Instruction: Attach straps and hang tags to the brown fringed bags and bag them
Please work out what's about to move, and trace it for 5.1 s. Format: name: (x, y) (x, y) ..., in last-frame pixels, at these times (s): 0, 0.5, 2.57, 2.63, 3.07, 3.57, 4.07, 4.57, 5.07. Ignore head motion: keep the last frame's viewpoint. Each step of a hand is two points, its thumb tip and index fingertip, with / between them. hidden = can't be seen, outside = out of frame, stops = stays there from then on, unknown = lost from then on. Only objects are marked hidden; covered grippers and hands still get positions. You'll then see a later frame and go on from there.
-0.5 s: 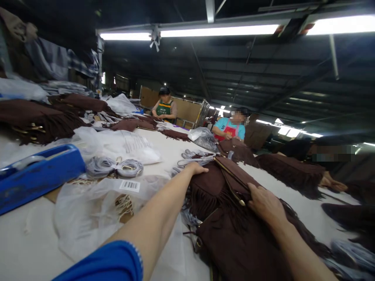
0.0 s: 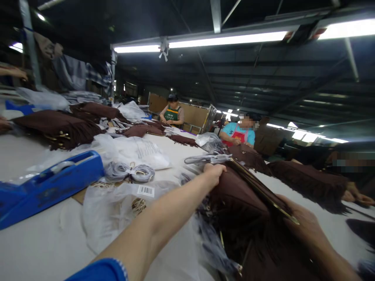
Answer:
brown fringed bag: (243, 199) outside hidden hidden hidden hidden hidden hidden hidden
clear plastic bag of hang tags: (132, 209) (132, 209) (134, 213) (134, 212) (132, 216) (128, 215) (123, 214) (115, 216) (118, 214)
left hand: (226, 171)/(219, 168) (199, 277)/(198, 250) (95, 265)/(97, 269) (96, 266)/(99, 270) (85, 257)/(92, 255) (96, 253)/(90, 262) (98, 248)/(94, 257) (95, 245)/(94, 252) (130, 219)/(139, 220)
right hand: (284, 213)/(272, 196) outside/(283, 256) outside outside (129, 229)/(129, 218) (131, 217)/(129, 218) (122, 217)/(119, 224) (124, 203)/(137, 208) (141, 215)/(145, 220)

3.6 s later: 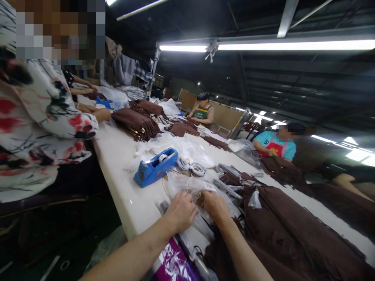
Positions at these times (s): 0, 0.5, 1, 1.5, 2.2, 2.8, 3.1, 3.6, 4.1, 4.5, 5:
kraft hang tag with string: hidden hidden (201, 199) hidden hidden hidden hidden (209, 217) (213, 199) (222, 202) outside
left hand: (199, 211)/(192, 215) (198, 209)/(193, 213) (198, 207)/(194, 211) (213, 198)/(219, 200) (200, 206)/(214, 203) (199, 205)/(212, 199) (199, 205)/(212, 199) (199, 200)/(209, 193) (208, 208)/(219, 195) (213, 198)/(210, 205) (223, 213)/(225, 218)
right hand: (206, 197)/(201, 197) (201, 196)/(199, 199) (226, 189)/(226, 193) (234, 198)/(231, 201) (226, 212)/(227, 220) (218, 216)/(216, 218) (216, 221)/(215, 224) (229, 194)/(231, 201) (237, 176)/(237, 181) (249, 176)/(251, 183) outside

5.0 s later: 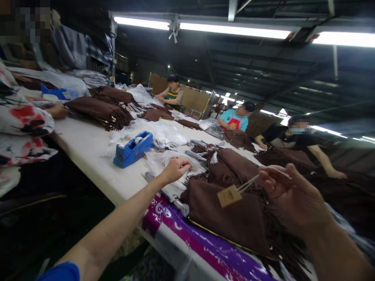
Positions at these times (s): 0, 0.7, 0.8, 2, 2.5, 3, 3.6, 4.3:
brown fringed bag: (226, 215) (226, 215) (226, 215) (232, 218) (233, 214) (232, 213) (231, 210) (235, 210)
kraft hang tag with string: (229, 196) (225, 275) (227, 279) (200, 243) (201, 241) (201, 236) (202, 233) (202, 233)
left hand: (189, 169)/(191, 172) (178, 199)/(187, 197) (181, 205)/(192, 203) (173, 199)/(172, 198) (173, 202)/(182, 195) (185, 193)/(183, 197) (171, 201)/(172, 201) (170, 200)/(171, 200)
right hand: (279, 165)/(271, 169) (224, 235)/(223, 242) (219, 232)/(219, 240) (184, 211)/(182, 219) (189, 199)/(188, 205) (189, 194)/(185, 197) (183, 196)/(183, 204) (184, 196)/(185, 204)

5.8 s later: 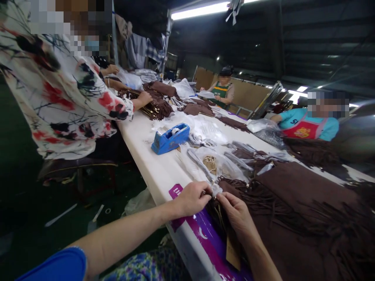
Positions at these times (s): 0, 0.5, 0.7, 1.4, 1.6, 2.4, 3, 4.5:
brown fringed bag: (275, 238) (271, 237) (274, 241) (277, 241) (270, 232) (269, 234) (281, 242) (276, 241)
kraft hang tag with string: (233, 251) (229, 253) (228, 252) (229, 259) (228, 255) (228, 244) (218, 234) (218, 240)
left hand: (206, 198)/(212, 198) (209, 196)/(208, 193) (202, 203)/(205, 199) (202, 206)/(206, 208) (207, 228)/(211, 233) (201, 191)/(202, 196) (211, 198)/(209, 202) (206, 193)/(203, 194)
right hand: (217, 195)/(217, 203) (212, 203)/(206, 203) (212, 204)/(207, 205) (210, 206)/(205, 203) (211, 211)/(203, 211) (216, 203)/(212, 199) (216, 194)/(212, 200) (210, 197)/(208, 205)

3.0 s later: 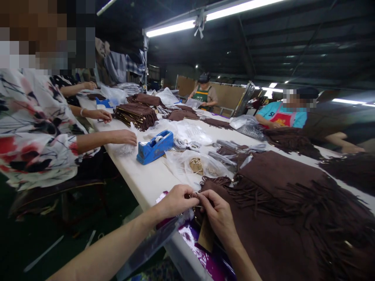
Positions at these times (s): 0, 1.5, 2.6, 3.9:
brown fringed bag: (261, 230) (257, 231) (259, 230) (253, 230)
kraft hang tag with string: (206, 235) (207, 241) (211, 218) (152, 191)
left hand: (197, 200)/(196, 204) (192, 196)/(189, 197) (186, 194)/(187, 194) (148, 185)/(154, 179)
right hand: (200, 195)/(198, 202) (195, 199)/(196, 208) (205, 199)/(204, 196) (202, 199)/(198, 197)

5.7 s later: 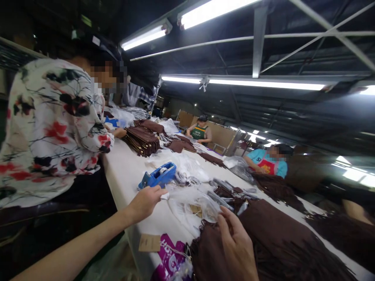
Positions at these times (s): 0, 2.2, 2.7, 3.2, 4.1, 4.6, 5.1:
brown fringed bag: (220, 256) (220, 256) (218, 261) (224, 269) outside (244, 280) outside
small white paper strip: (165, 196) (160, 214) stops
left hand: (158, 197)/(167, 195) outside outside unknown

